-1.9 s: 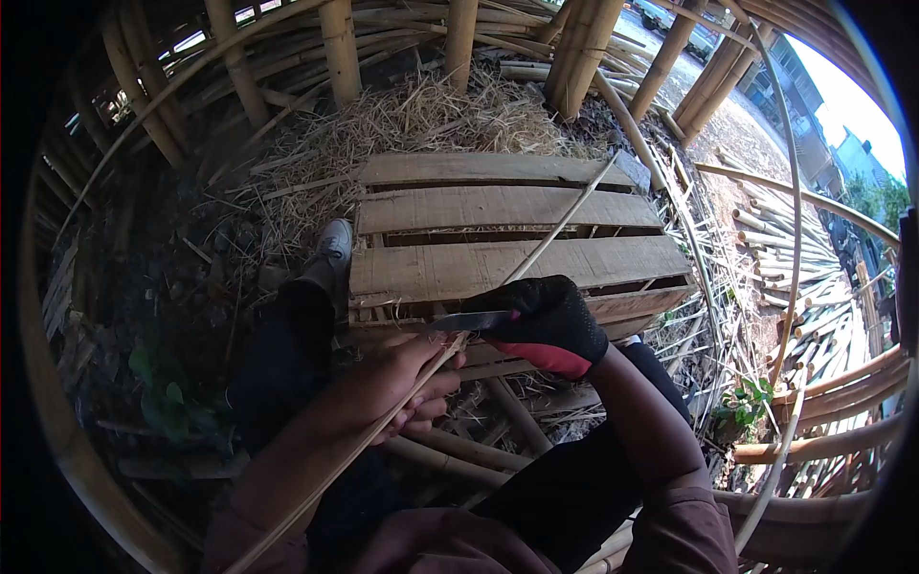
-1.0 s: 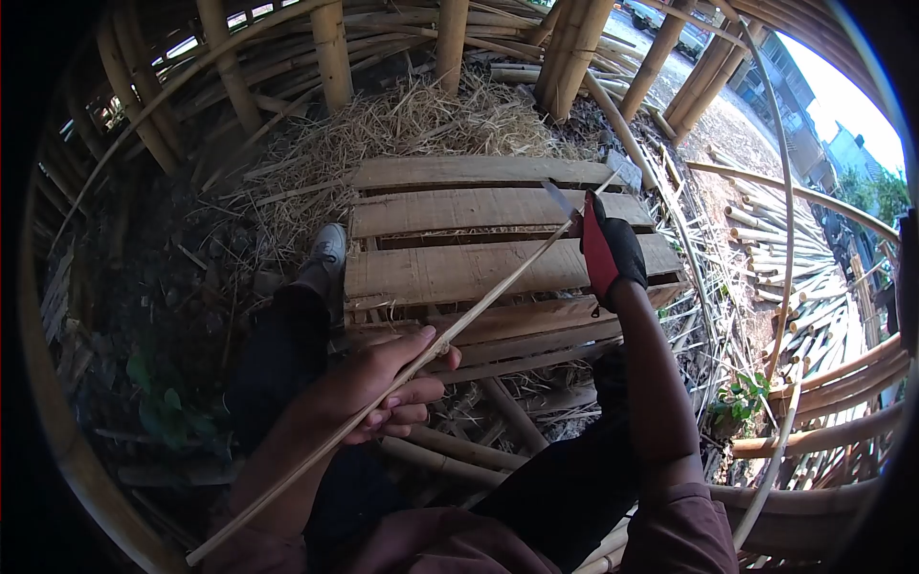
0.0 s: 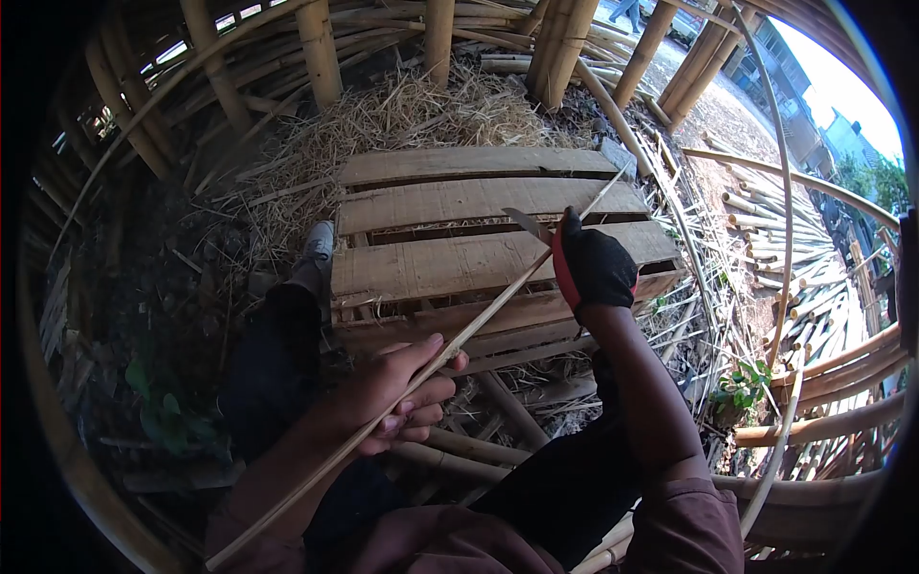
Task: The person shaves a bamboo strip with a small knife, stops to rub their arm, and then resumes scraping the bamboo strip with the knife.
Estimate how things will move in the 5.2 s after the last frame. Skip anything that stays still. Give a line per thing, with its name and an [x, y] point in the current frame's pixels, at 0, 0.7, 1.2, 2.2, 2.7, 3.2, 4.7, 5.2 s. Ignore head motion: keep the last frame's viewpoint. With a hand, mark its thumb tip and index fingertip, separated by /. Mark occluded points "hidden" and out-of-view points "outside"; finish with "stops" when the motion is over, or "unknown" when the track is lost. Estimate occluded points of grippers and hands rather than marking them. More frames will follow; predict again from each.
long thin bamboo strip: [454, 346] [469, 341] [469, 339] [478, 325] [476, 325] [483, 325] [485, 327] [470, 348]
small knife: [536, 228] [518, 251] [549, 231] [528, 246] [559, 228] [565, 228] [563, 239] [477, 294]
left hand: [434, 331]/[456, 365] [445, 333]/[469, 370] [445, 328]/[468, 367] [438, 331]/[461, 372] [435, 326]/[459, 364] [448, 324]/[471, 362] [454, 322]/[486, 348] [451, 337]/[482, 343]
right hand: [568, 222]/[576, 242] [557, 231]/[567, 253] [576, 224]/[585, 228] [558, 249]/[568, 253] [586, 222]/[592, 236] [591, 225]/[594, 241] [576, 239]/[585, 246] [507, 309]/[526, 270]

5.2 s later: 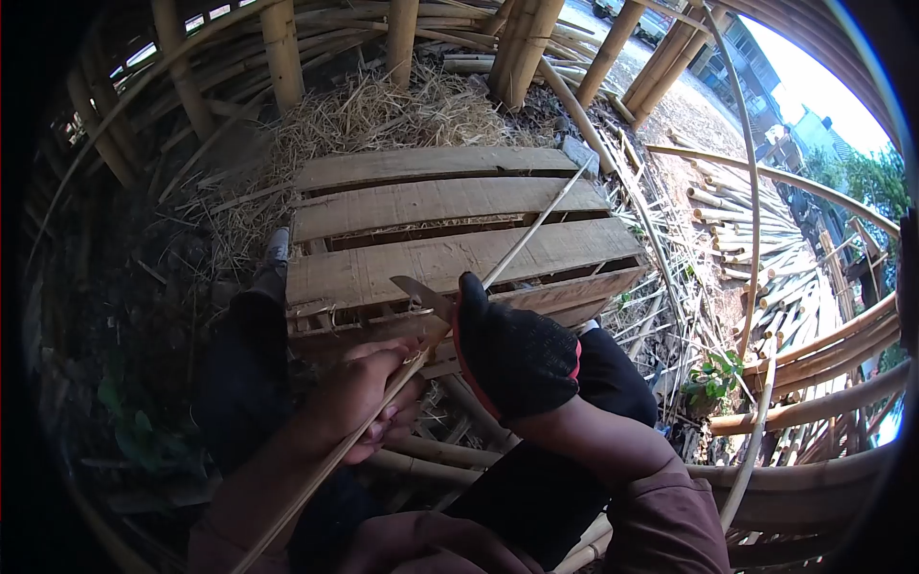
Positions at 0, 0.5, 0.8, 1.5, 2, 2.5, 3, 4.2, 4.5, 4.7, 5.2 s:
long thin bamboo strip: [425, 354] [432, 341] [432, 341] [419, 324] [427, 325] [420, 333] [408, 326] [411, 335] [407, 328] [421, 335] [420, 325]
small knife: [431, 298] [492, 249] [468, 264] [515, 218] [487, 234] [444, 265] [511, 208] [520, 209] [450, 262] [514, 215] [506, 218]
left hand: [404, 345]/[436, 349] [406, 343]/[433, 349] [404, 337]/[435, 355] [382, 327]/[432, 351] [394, 329]/[438, 348] [390, 329]/[435, 351] [380, 328]/[426, 348] [380, 344]/[425, 361] [373, 334]/[418, 355] [387, 337]/[422, 361] [384, 324]/[420, 350]
right hand: [462, 313]/[481, 272] [512, 255]/[527, 247] [498, 264]/[510, 264] [536, 220]/[544, 248] [512, 237]/[520, 235] [478, 267]/[488, 251] [533, 202]/[545, 224] [544, 207]/[554, 206] [492, 256]/[500, 236] [536, 203]/[551, 229] [526, 217]/[538, 219]

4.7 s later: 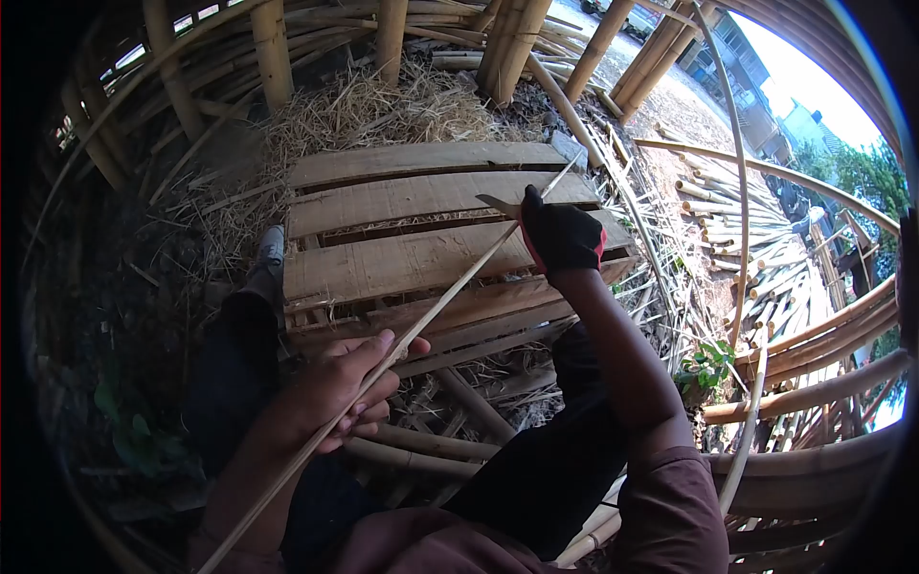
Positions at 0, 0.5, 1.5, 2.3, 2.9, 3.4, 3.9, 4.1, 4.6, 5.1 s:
long thin bamboo strip: [419, 326] [418, 315] [408, 321] [414, 318] [406, 322] [414, 319] [415, 316] [423, 319] [419, 320] [450, 292]
small knife: [505, 208] [498, 211] [431, 268] [515, 205] [491, 222] [524, 201] [478, 230] [484, 234] [478, 230] [498, 217]
left hand: [387, 328]/[421, 351] [383, 315]/[418, 341] [384, 309]/[423, 333] [386, 311]/[419, 342] [373, 318]/[407, 343] [385, 314]/[420, 340] [386, 305]/[422, 333] stops
right hand: [527, 195]/[542, 221] [518, 210]/[529, 211] [470, 264]/[475, 234] [535, 191]/[552, 223] [515, 208]/[533, 242] [543, 191]/[553, 218] [504, 229]/[515, 233] [514, 231]/[523, 235] [505, 226]/[521, 240] [529, 204]/[532, 229]

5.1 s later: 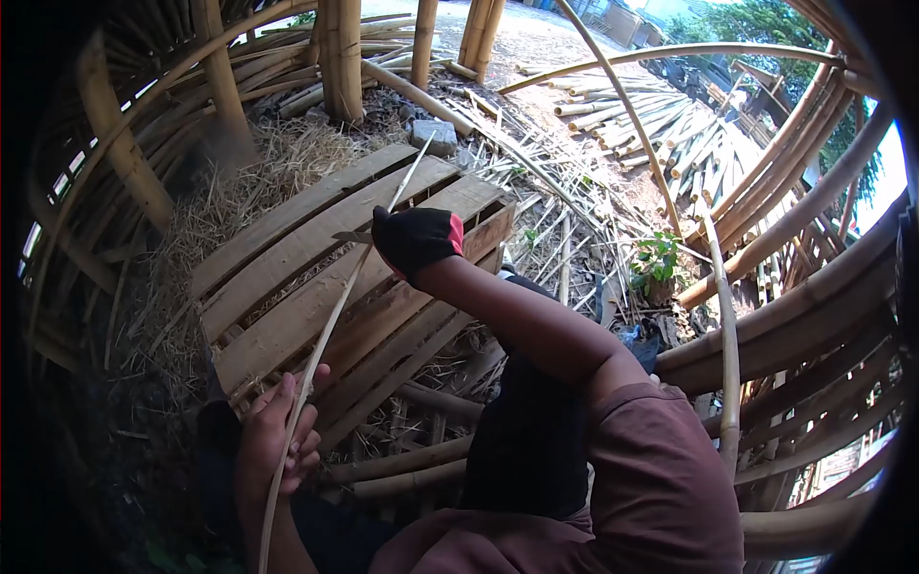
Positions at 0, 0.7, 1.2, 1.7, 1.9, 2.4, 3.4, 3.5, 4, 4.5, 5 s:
long thin bamboo strip: [327, 329] [326, 338] [323, 343] [320, 347] [336, 316] [324, 349] [324, 354] stops
small knife: [358, 237] [322, 306] [358, 241] [305, 324] [350, 242] [310, 320] [325, 295] [318, 309] [370, 243] [324, 311] [330, 300]
right hand: [376, 212]/[394, 231] [354, 290]/[365, 290] [377, 220]/[389, 232] [333, 296]/[347, 296] [361, 231]/[373, 243] [339, 293]/[358, 291] [351, 287]/[362, 277] [348, 286]/[363, 280] [387, 234]/[402, 233] [354, 301]/[356, 276] [350, 276]/[372, 268]

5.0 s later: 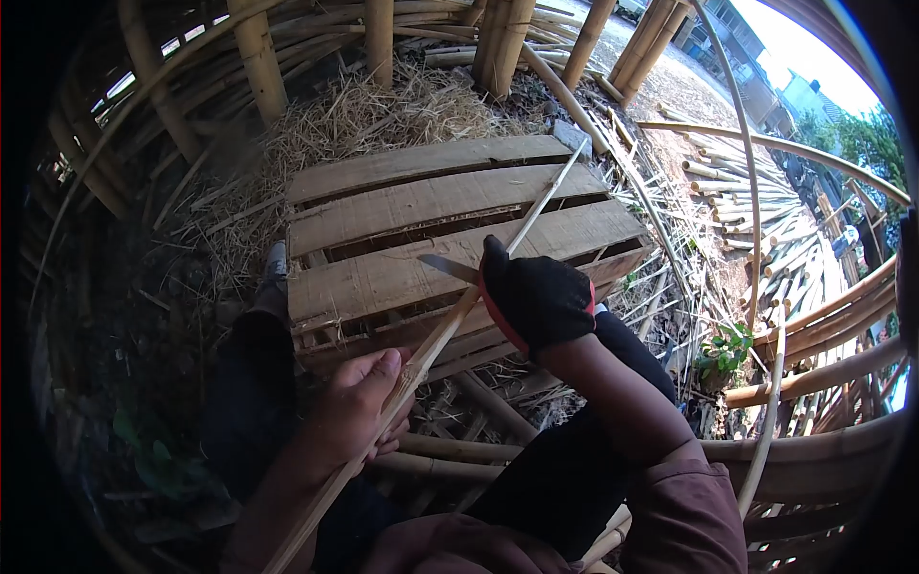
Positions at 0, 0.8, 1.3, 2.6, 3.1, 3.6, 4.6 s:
long thin bamboo strip: [442, 333] [443, 335] [441, 330] [444, 341] [442, 339] [444, 347] [412, 330]
small knife: [457, 270] [469, 261] [534, 224] [447, 290] [505, 239] [449, 294] [517, 192]
left hand: [399, 345]/[427, 359] [398, 345]/[429, 356] [397, 343]/[430, 359] [403, 352]/[432, 366] [404, 344]/[432, 356] [411, 346]/[438, 358] [371, 332]/[414, 325]
right hand: [494, 257]/[512, 256] [510, 255]/[522, 256] [553, 218]/[563, 230] [487, 288]/[497, 273] [529, 234]/[543, 251] [481, 298]/[500, 287] [539, 181]/[550, 216]

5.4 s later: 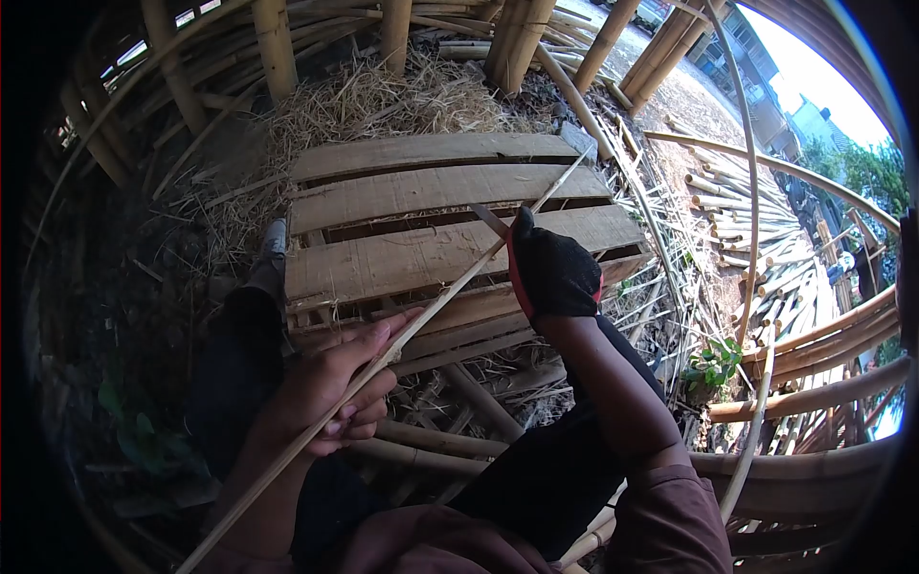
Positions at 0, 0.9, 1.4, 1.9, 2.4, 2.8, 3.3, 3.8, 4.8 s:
long thin bamboo strip: [422, 319] [420, 332] [434, 301] [454, 286] [446, 288] [458, 280] [477, 275] [480, 274] [485, 306]
small knife: [495, 224] [417, 300] [455, 252] [493, 219] [477, 228] [477, 229] [485, 227] [472, 232] [486, 272]
left hand: [382, 320]/[420, 318] [392, 327]/[415, 349] [375, 320]/[428, 351] [377, 334]/[404, 364] [377, 335]/[401, 367] [373, 333]/[400, 366] [392, 332]/[412, 368] [408, 348]/[411, 384] [387, 379]/[395, 412]
right hand: [521, 228]/[531, 227] [454, 322]/[467, 268] [484, 240]/[495, 269] [520, 216]/[528, 248] [503, 230]/[510, 247] [496, 223]/[491, 269] [507, 204]/[502, 249] [488, 203]/[475, 253] [501, 253]/[531, 312]

